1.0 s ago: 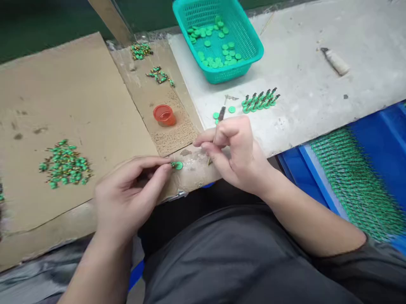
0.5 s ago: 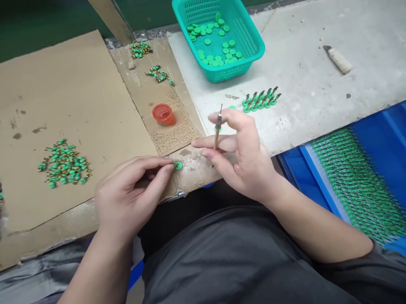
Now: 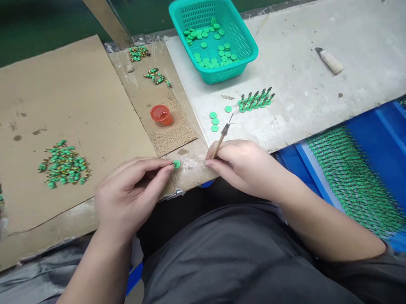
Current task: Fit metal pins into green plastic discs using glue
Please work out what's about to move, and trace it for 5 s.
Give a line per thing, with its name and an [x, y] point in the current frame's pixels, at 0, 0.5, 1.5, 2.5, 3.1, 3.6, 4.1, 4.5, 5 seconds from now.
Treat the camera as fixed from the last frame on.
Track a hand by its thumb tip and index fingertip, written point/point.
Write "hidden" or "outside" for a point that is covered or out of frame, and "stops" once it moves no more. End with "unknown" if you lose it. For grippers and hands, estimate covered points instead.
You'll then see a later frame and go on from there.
wooden glue applicator with metal tip: [220, 142] [178, 133] [163, 135] [187, 145] [179, 151] [233, 134] [243, 170] [304, 169] [334, 171]
green plastic disc: [177, 165] [175, 165] hidden hidden hidden [160, 201] [182, 169] [269, 104] [268, 109]
small green and gold pin piece: [173, 165] hidden hidden hidden hidden [145, 194] [174, 163] [231, 130] [273, 105]
left hand: [170, 166]/[172, 165] [170, 166]/[171, 162] [170, 167]/[172, 164] [168, 167]/[170, 165] [168, 168]/[171, 166] [117, 199]/[129, 196] [168, 166]/[167, 166] [285, 94]/[279, 99] [245, 70]/[234, 76]
right hand: [204, 163]/[208, 167] [166, 158]/[176, 167] [161, 158]/[171, 167] [169, 163]/[175, 173] [161, 167]/[168, 172] [205, 151]/[214, 158] [226, 177]/[227, 185] [291, 174]/[282, 184] [321, 172]/[305, 180]

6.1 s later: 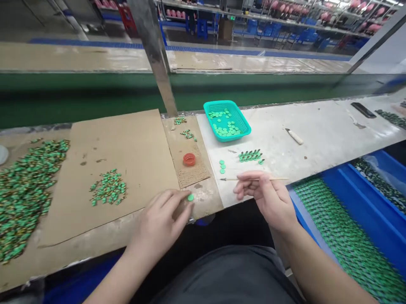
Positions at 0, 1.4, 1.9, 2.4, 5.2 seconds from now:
wooden glue applicator with metal tip: [255, 179] [203, 148] [206, 154] [209, 167] [202, 162]
right hand: [259, 173]/[238, 180] [187, 153]/[192, 161] [190, 159]/[192, 166] [194, 169]/[192, 173] [184, 167]/[184, 171]

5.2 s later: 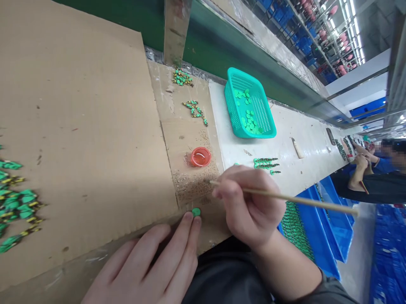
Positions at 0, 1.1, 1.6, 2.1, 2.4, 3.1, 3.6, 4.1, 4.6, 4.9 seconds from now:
wooden glue applicator with metal tip: [279, 197] [258, 256] [256, 251] [232, 242] [232, 247] [241, 249] [240, 250] [281, 299] outside outside
green plastic disc: [196, 212] [197, 211] [197, 211] [199, 219] [198, 227] [203, 222] stops
left hand: [185, 254]/[197, 232] [186, 261]/[197, 238] [185, 259]/[198, 239] [192, 252]/[203, 232] [189, 265]/[201, 243] unknown
right hand: [222, 187]/[220, 196] [216, 235]/[210, 245] [215, 233]/[208, 242] [216, 227]/[207, 236] [208, 233]/[207, 244] [217, 237]/[216, 245] [218, 238]/[216, 248] [244, 289]/[241, 302] unknown

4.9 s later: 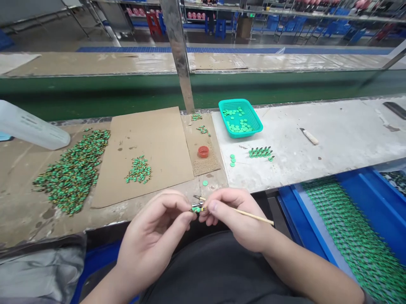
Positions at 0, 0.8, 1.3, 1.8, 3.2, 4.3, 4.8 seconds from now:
wooden glue applicator with metal tip: [235, 210] [230, 238] [230, 176] [230, 166] [212, 166] [203, 173] [220, 164]
small green and gold pin piece: [197, 209] [189, 233] [199, 185] [204, 180] hidden hidden [209, 182]
left hand: [187, 211]/[189, 216] [182, 236]/[185, 233] [194, 187]/[195, 187] [199, 182]/[201, 181] [201, 186]/[204, 182] [199, 186]/[202, 184] [204, 187]/[209, 180]
right hand: [203, 205]/[202, 217] [185, 238]/[193, 239] [229, 177]/[221, 171] [223, 171]/[218, 172] [210, 174]/[212, 180] [208, 178]/[201, 180] [214, 173]/[217, 181]

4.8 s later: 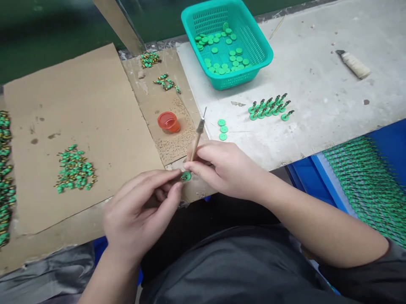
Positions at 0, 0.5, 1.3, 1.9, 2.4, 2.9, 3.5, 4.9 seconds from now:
wooden glue applicator with metal tip: [196, 144] [195, 149] [171, 158] [242, 140] [239, 147] [236, 151] [330, 185] [314, 174]
green plastic disc: [187, 177] [188, 177] [186, 179] [185, 180] hidden hidden [317, 118] [330, 109]
small green and gold pin piece: [181, 177] [184, 177] hidden hidden hidden hidden hidden [332, 102]
left hand: [177, 184]/[182, 173] [185, 181]/[185, 181] [184, 179]/[183, 183] [181, 180]/[182, 177] [126, 247]/[150, 219] unknown
right hand: [184, 162]/[194, 174] [184, 171]/[190, 181] [177, 173]/[172, 183] [215, 158]/[220, 160] [213, 163]/[218, 165] [213, 166]/[218, 169] [310, 192]/[301, 196] [327, 209]/[294, 178]

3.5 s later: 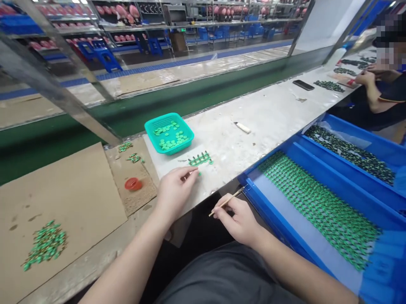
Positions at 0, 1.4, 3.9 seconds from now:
wooden glue applicator with metal tip: [226, 201] [199, 198] [118, 185]
left hand: [196, 172]/[197, 172] [152, 206]/[150, 216] [143, 247]/[145, 229]
right hand: [214, 209]/[214, 213] [206, 215]/[192, 203] [114, 192]/[121, 197]

